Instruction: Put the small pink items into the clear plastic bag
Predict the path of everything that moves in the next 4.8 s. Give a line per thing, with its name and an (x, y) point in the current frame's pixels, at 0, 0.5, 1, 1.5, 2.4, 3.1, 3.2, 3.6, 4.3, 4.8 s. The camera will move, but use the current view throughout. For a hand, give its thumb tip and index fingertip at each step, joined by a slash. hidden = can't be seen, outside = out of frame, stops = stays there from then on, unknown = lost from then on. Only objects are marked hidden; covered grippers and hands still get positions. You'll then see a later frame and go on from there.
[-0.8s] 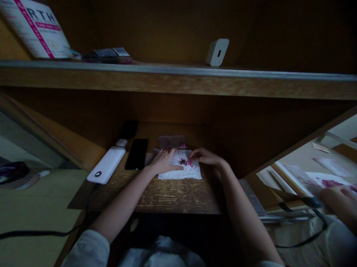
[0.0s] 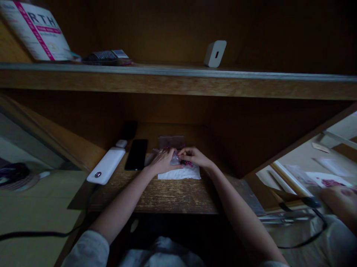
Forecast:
right hand: (180, 157)/(178, 157) (190, 159)/(188, 159) (192, 164)/(191, 162) (192, 161)/(191, 161) (179, 160)/(179, 160) (193, 163)/(192, 162) (193, 164)/(192, 163) (193, 166)/(191, 164) (189, 159)/(188, 158) (180, 159)/(181, 159)

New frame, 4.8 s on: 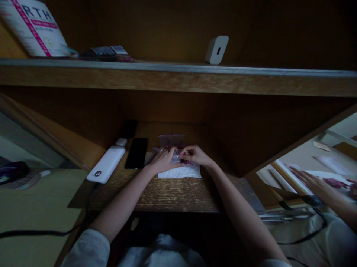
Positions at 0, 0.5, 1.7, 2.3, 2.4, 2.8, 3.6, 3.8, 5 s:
small clear plastic bag: (175, 156) (176, 156) (176, 156) (176, 156) (175, 156) (174, 155) (176, 151) (177, 152) (181, 164)
left hand: (183, 166)/(177, 153) (183, 166)/(177, 153) (183, 165)/(177, 152) (183, 165)/(178, 152) (183, 165)/(178, 153) (181, 163)/(177, 150) (173, 144)/(173, 148) (172, 145)/(173, 149) (182, 153)/(179, 158)
right hand: (180, 157)/(181, 158) (181, 158)/(182, 158) (187, 161)/(186, 160) (185, 156)/(184, 155) (183, 157)/(182, 156) (178, 159)/(178, 161) (184, 147)/(183, 150) (184, 148)/(186, 153) (183, 154)/(184, 159)

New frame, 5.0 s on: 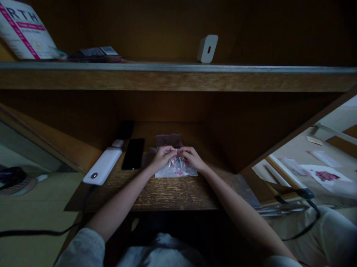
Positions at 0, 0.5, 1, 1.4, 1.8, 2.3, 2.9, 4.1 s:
small clear plastic bag: (177, 163) (176, 161) (174, 147) (175, 138) stops
left hand: (178, 152)/(175, 157) (177, 149)/(174, 155) (163, 140)/(165, 142) (155, 137)/(157, 140) (154, 136)/(157, 140) (155, 136)/(156, 139) (163, 156)/(152, 153) (164, 156)/(150, 150)
right hand: (179, 153)/(181, 158) (178, 152)/(179, 159) (182, 143)/(181, 148) (180, 133)/(180, 137) (180, 134)/(179, 136) (189, 138)/(188, 139) (188, 141)/(186, 142) (186, 142)/(184, 144)

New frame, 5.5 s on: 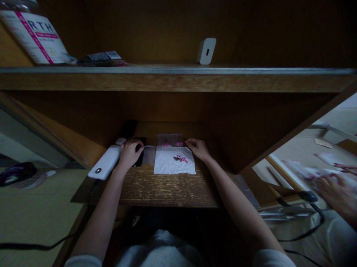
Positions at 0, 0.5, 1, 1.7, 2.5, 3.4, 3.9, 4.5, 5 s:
small clear plastic bag: (148, 155) (146, 146) (170, 149) (170, 152) (172, 151) stops
left hand: (142, 147)/(144, 147) (139, 138)/(141, 137) (170, 143)/(174, 142) (172, 143)/(174, 143) (178, 160)/(174, 142) (178, 159)/(174, 145) (178, 159)/(172, 148) stops
right hand: (187, 142)/(184, 144) (186, 142)/(184, 144) (177, 149)/(177, 154) (175, 151)/(174, 153) (178, 149)/(180, 153) (175, 153)/(172, 150) (178, 151)/(176, 151) (181, 157)/(180, 159) (181, 150)/(180, 150)

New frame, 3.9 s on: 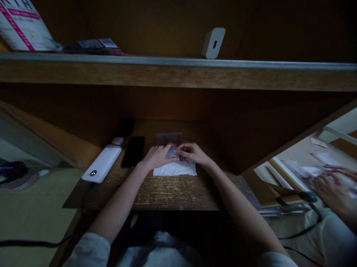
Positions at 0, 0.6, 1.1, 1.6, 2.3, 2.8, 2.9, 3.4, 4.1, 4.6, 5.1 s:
right hand: (179, 152)/(177, 151) (181, 158)/(180, 159) (181, 150)/(180, 151) (182, 150)/(180, 151) (180, 157)/(178, 158) (182, 149)/(181, 149) (180, 149)/(179, 149) (184, 152)/(182, 152) (186, 160)/(185, 161) (186, 155)/(185, 155) (181, 150)/(181, 151)

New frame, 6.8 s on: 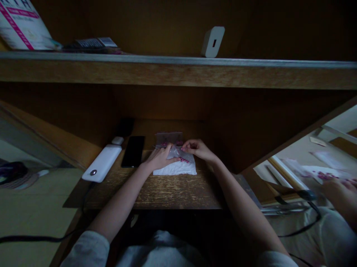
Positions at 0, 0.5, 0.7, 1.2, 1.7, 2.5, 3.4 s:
left hand: (179, 160)/(172, 149) (179, 159)/(172, 148) (180, 160)/(172, 148) (179, 159)/(172, 149) (178, 159)/(172, 149) (179, 158)/(172, 145) (170, 144)/(169, 152)
right hand: (183, 151)/(182, 150) (183, 151)/(182, 151) (184, 156)/(183, 156) (181, 159)/(181, 160) (182, 158)/(182, 160) (179, 151)/(177, 152) (181, 150)/(178, 144)

